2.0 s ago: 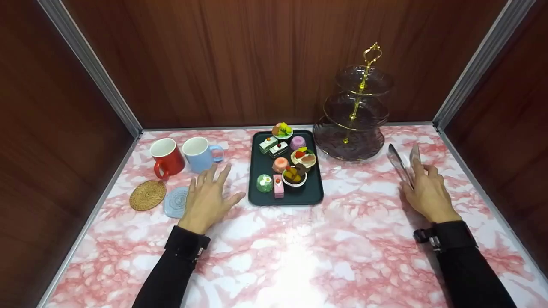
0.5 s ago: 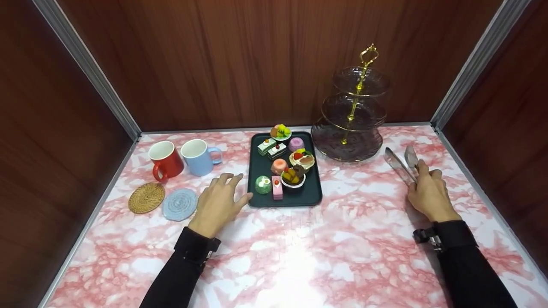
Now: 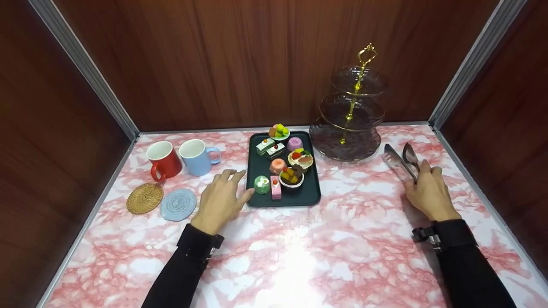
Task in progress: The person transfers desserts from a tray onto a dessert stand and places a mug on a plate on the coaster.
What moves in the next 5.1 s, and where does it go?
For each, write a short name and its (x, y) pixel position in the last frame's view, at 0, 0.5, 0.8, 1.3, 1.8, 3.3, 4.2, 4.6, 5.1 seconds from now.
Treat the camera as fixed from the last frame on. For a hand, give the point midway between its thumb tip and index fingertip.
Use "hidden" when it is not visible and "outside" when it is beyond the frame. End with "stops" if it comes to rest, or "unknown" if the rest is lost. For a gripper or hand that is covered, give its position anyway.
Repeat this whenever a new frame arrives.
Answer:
metal serving tongs: (406, 164) (401, 161) (397, 160) (390, 160) (380, 161) (355, 171) (349, 179) (346, 182) (342, 186)
left hand: (253, 178) (256, 176) (260, 174) (264, 173) (266, 173) (251, 180) stops
right hand: (420, 166) (416, 167) (413, 167) (404, 166) (395, 167) (371, 177) (364, 185) (362, 190) (358, 194)

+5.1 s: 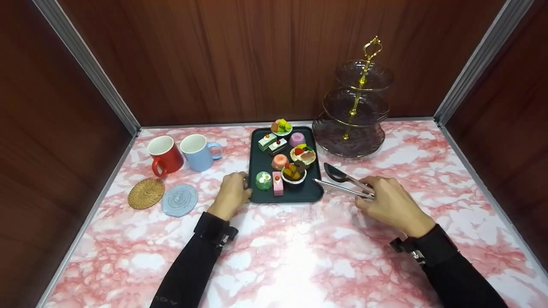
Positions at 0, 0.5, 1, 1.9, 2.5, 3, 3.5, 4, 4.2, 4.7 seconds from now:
metal serving tongs: (345, 182) (339, 185) (332, 185) (322, 184) (320, 184) (322, 184) (322, 184) (323, 185) (323, 184) (325, 180)
right hand: (362, 191) (356, 191) (347, 191) (337, 189) (336, 190) (336, 187) (336, 187) (337, 187) (338, 186) (340, 183)

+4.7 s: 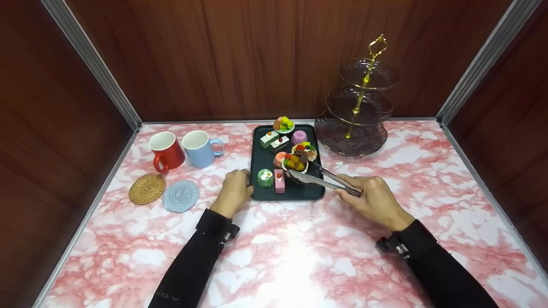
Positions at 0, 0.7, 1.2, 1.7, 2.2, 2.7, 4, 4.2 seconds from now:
metal serving tongs: (327, 178) (337, 166) (345, 161) (351, 157) (355, 154) (353, 149) (348, 135) (348, 135)
chocolate fruit cupcake with white rim: (295, 163) (306, 152) (316, 144) (325, 139) (331, 136) (333, 131) (335, 123) (335, 122)
right hand: (342, 182) (354, 173) (361, 168) (368, 163) (370, 159) (367, 152) (360, 142) (359, 141)

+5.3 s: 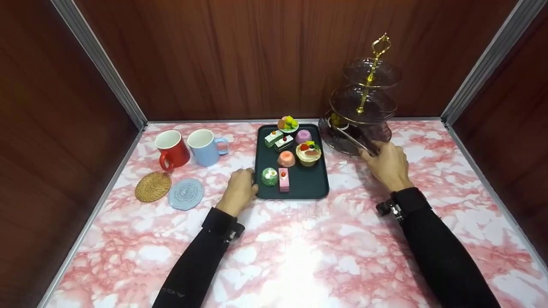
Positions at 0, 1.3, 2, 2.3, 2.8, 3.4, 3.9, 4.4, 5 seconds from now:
metal serving tongs: (356, 139) (357, 146) (352, 152) (348, 154) (342, 158) (338, 161) (334, 163) stops
right hand: (368, 143) (372, 154) (368, 158) (364, 159) (357, 163) (353, 166) (350, 168) stops

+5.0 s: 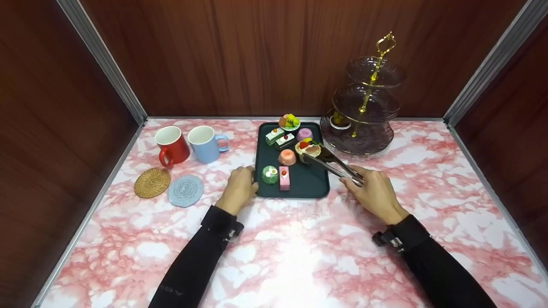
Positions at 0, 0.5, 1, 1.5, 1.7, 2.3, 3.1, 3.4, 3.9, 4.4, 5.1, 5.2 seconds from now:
metal serving tongs: (332, 163) (332, 163) (332, 164) (337, 161) (341, 159) (358, 155) (377, 154) (381, 153) (389, 151) (393, 146) (392, 142) (391, 142)
cream cupcake with strawberry topping: (307, 150) (307, 150) (306, 150) (310, 146) (314, 143) (331, 137) (352, 136) (358, 135) (368, 134) (374, 131) stops
right hand: (348, 171) (348, 171) (348, 172) (353, 169) (357, 167) (373, 164) (393, 163) (397, 162) (403, 160) (406, 155) (399, 148) (397, 148)

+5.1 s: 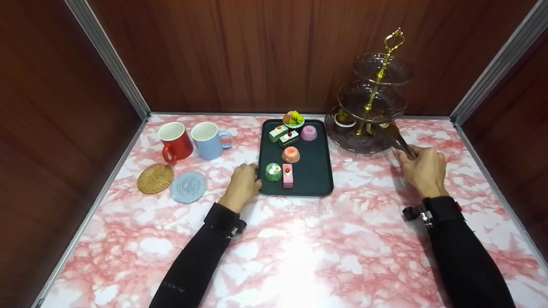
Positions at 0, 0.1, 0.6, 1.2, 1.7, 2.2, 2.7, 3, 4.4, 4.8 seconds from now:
metal serving tongs: (397, 139) (396, 140) (394, 140) (393, 141) (394, 145) (384, 149) (367, 151) (355, 148) (321, 127) (316, 126)
right hand: (405, 146) (403, 146) (403, 146) (407, 147) (407, 154) (399, 159) (383, 158) (370, 154) (335, 131) (330, 131)

